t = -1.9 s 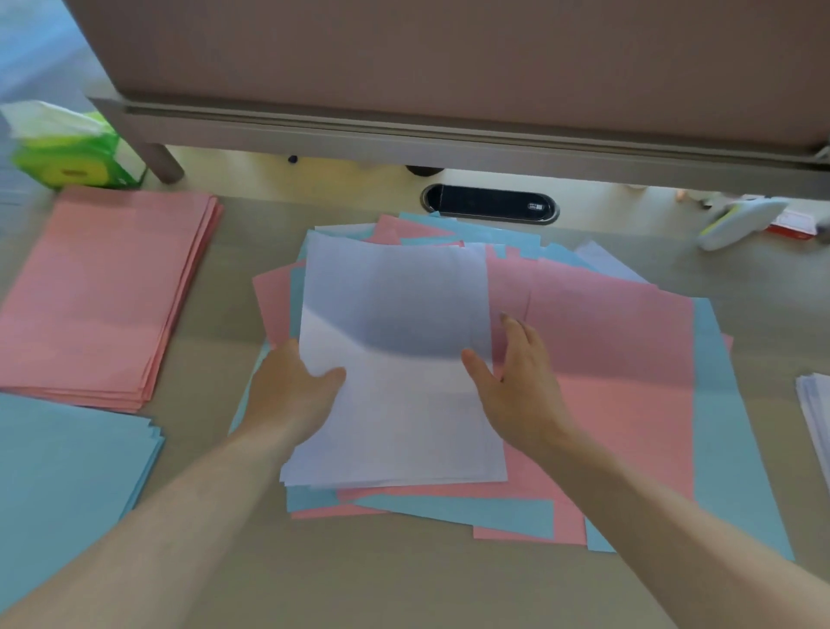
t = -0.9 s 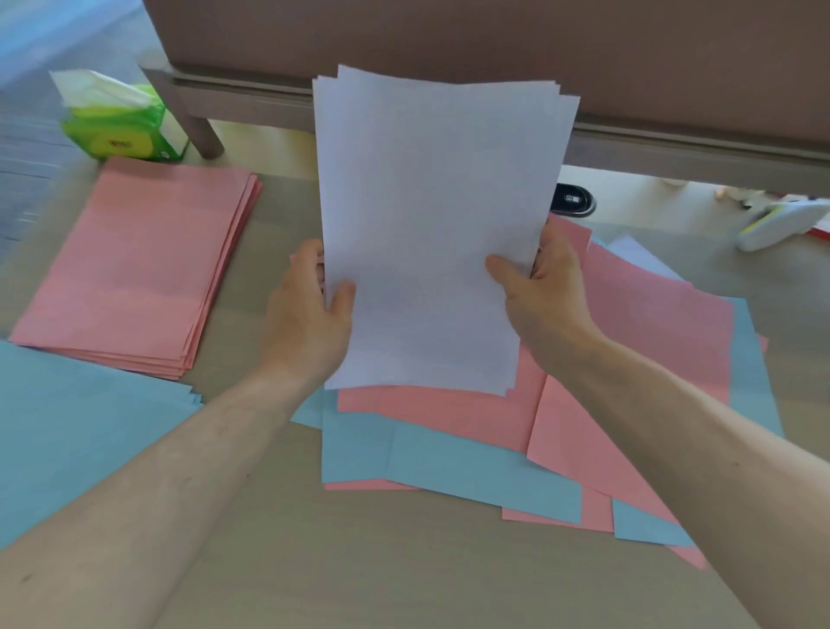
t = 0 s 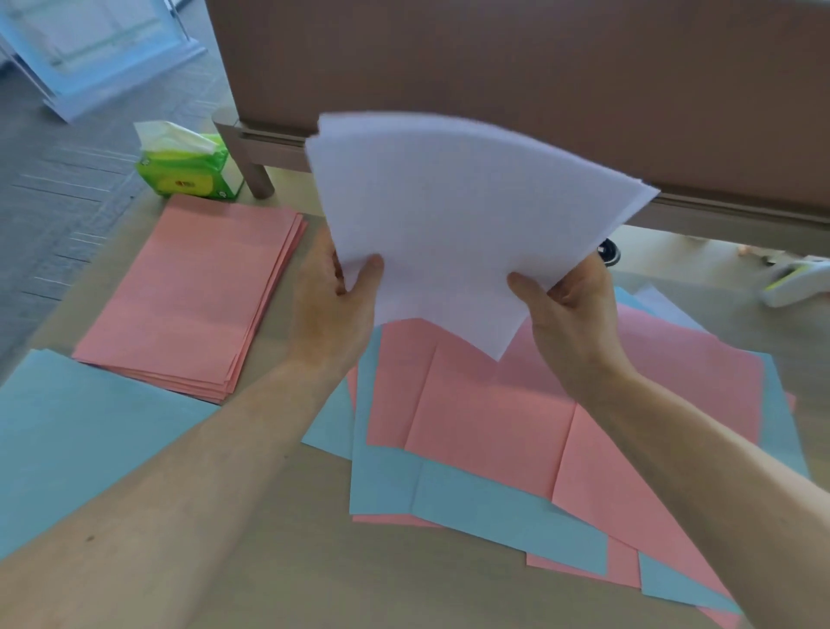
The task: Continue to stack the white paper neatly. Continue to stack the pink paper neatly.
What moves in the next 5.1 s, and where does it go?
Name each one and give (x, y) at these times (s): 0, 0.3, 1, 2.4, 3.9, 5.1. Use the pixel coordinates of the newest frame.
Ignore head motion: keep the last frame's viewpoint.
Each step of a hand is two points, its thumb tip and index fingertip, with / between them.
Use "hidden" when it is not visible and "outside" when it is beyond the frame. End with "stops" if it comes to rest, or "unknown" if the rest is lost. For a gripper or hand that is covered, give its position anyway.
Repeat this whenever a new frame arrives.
first bunch of white sheets: (456, 227) (468, 226) (549, 312) outside outside outside
first bunch of pink sheets: (635, 428) (635, 428) (635, 428) (635, 428) (670, 443) (475, 377)
left hand: (371, 260)/(370, 227) (371, 280)/(378, 253) (466, 292)/(461, 318) outside (622, 452)/(586, 447) (406, 387)/(402, 391)
right hand: (518, 283)/(527, 242) (516, 284)/(521, 268) (649, 322)/(634, 312) outside (664, 498)/(697, 455) (519, 444)/(540, 376)

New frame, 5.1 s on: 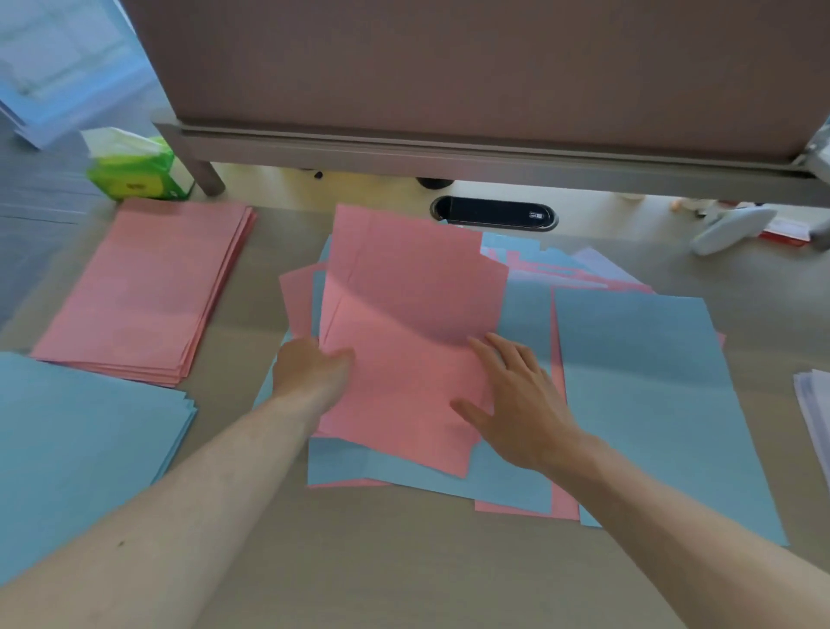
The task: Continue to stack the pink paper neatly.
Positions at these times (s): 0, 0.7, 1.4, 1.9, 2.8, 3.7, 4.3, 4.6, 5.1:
first bunch of pink sheets: (409, 337) (410, 337) (415, 234) (432, 257) (196, 246) (147, 282) (157, 282) stops
bunch of blue sheets: hidden hidden (461, 357) (461, 357) (461, 357) (461, 357) (461, 357) (461, 357) (468, 386)
left hand: (347, 354)/(345, 360) (350, 336)/(357, 332) (344, 295)/(350, 259) (353, 309)/(353, 262) (135, 257)/(141, 253) (113, 261)/(110, 252) (222, 251)/(215, 226) (358, 322)/(353, 310) (435, 365)/(420, 364)
right hand: (453, 396)/(473, 332) (439, 387)/(467, 330) (489, 304)/(492, 273) (498, 311)/(519, 269) (275, 244)/(269, 239) (175, 278)/(202, 276) (297, 267)/(343, 242) (434, 331)/(476, 303) (499, 402)/(527, 366)

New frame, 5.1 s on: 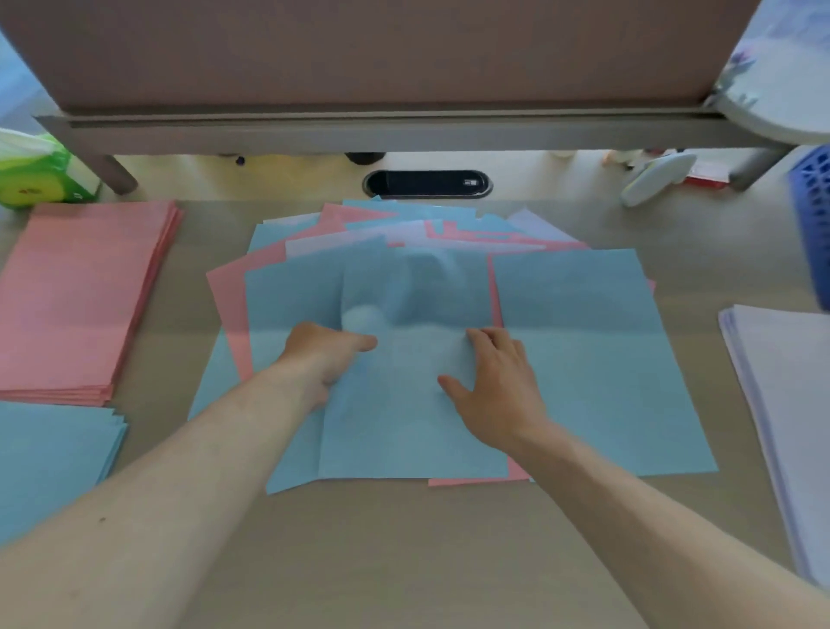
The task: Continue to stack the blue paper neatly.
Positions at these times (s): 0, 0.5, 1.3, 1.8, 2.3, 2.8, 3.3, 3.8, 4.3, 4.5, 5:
bunch of blue sheets: (415, 363) (533, 294) (581, 341) (335, 366) (332, 362) (282, 267) (222, 301) outside (0, 501) outside outside
left hand: (374, 346)/(360, 346) (523, 257)/(509, 238) (521, 315)/(523, 325) (262, 356)/(272, 355) (275, 352)/(268, 343) (182, 307)/(181, 292) (120, 375)/(103, 331) outside outside outside outside
right hand: (442, 374)/(469, 335) (591, 289)/(603, 287) (638, 331)/(653, 311) (395, 330)/(428, 313) (379, 338)/(403, 332) (350, 301)/(324, 279) (262, 321)/(240, 301) outside outside outside outside

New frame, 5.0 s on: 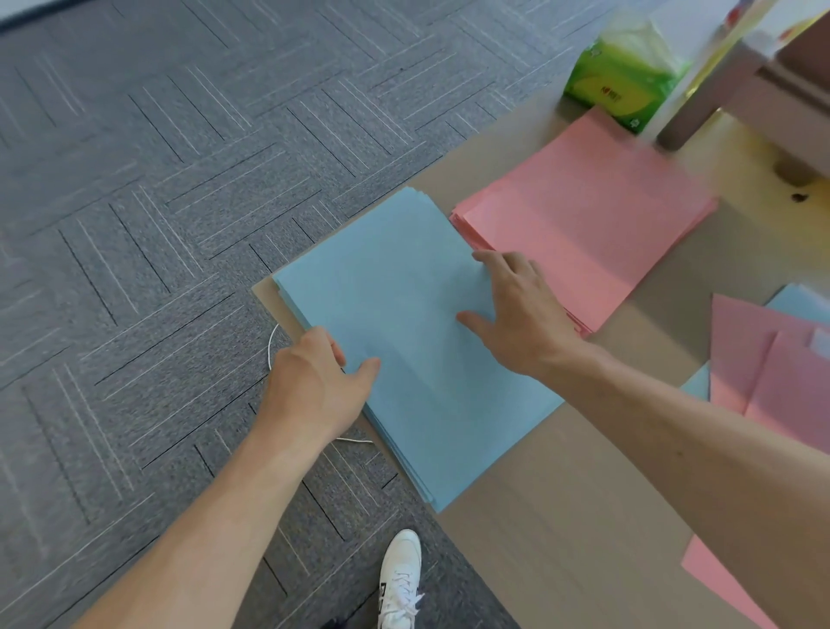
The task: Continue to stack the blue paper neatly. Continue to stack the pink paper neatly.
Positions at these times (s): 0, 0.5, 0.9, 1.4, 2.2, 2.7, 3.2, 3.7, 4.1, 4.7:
bunch of blue sheets: (415, 344) (436, 333) stops
second bunch of pink sheets: outside outside outside outside (820, 539) outside outside outside (610, 227) (588, 214)
left hand: (375, 356)/(340, 364) (478, 335)/(428, 330) outside outside outside/(796, 463) outside outside outside (566, 163)/(564, 154) (548, 171)/(528, 144)
right hand: (463, 311)/(479, 249) (548, 321)/(570, 264) outside outside outside outside outside outside (684, 266)/(670, 295) (636, 252)/(662, 271)

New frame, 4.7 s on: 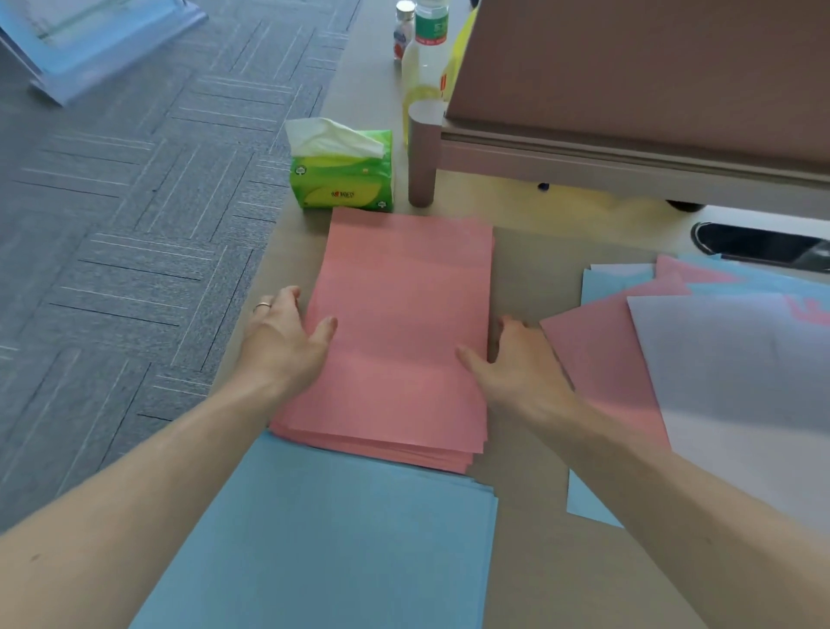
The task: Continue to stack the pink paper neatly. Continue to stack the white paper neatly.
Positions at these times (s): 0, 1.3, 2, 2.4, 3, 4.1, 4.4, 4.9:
second bunch of pink sheets: (396, 331) (632, 384) stops
second bunch of white sheets: (739, 396) (738, 429) (790, 464) outside (781, 460) outside outside outside
left hand: (332, 318)/(297, 294) (755, 428)/(757, 430) outside outside outside/(816, 410) outside outside outside
right hand: (457, 347)/(490, 336) outside outside outside outside outside outside outside

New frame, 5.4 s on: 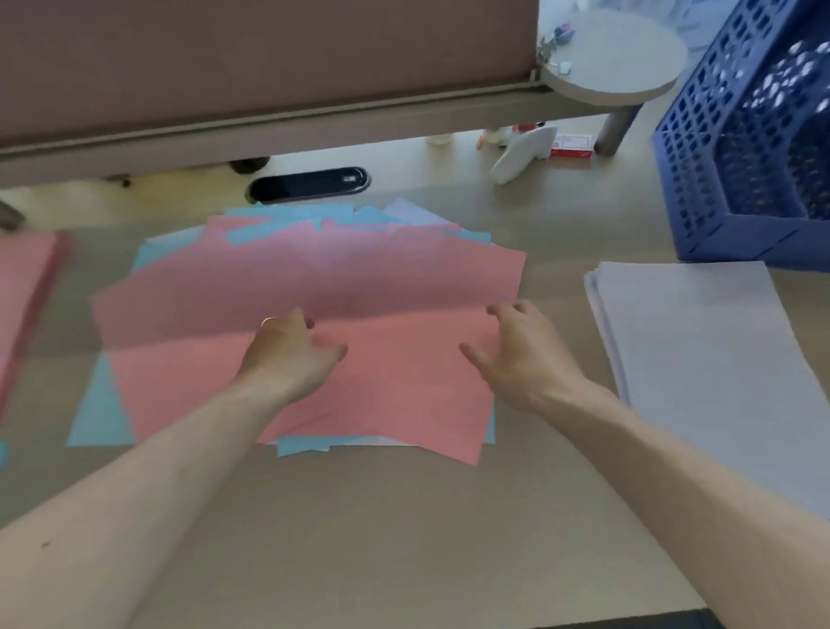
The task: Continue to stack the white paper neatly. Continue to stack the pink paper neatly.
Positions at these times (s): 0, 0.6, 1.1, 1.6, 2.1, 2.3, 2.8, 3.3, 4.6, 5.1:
third bunch of pink sheets: (337, 331) (337, 331) (322, 348) (456, 332) (419, 329) (370, 336) (318, 286) (259, 352) (198, 211) (204, 228)
left hand: (344, 344)/(312, 321) (262, 387)/(210, 329) (241, 385)/(194, 327) (354, 331)/(315, 295) (321, 313)/(320, 329) (278, 336)/(271, 343) (204, 312)/(216, 312) (111, 390)/(78, 381) (5, 283)/(5, 257) outside
right hand: (463, 342)/(490, 312) (300, 358)/(345, 320) (301, 330)/(309, 340) (474, 348)/(471, 354) (445, 349)/(452, 344) (391, 358)/(419, 326) (331, 341)/(368, 296) (211, 336)/(262, 314) (144, 274)/(141, 253) (112, 262)/(110, 226)

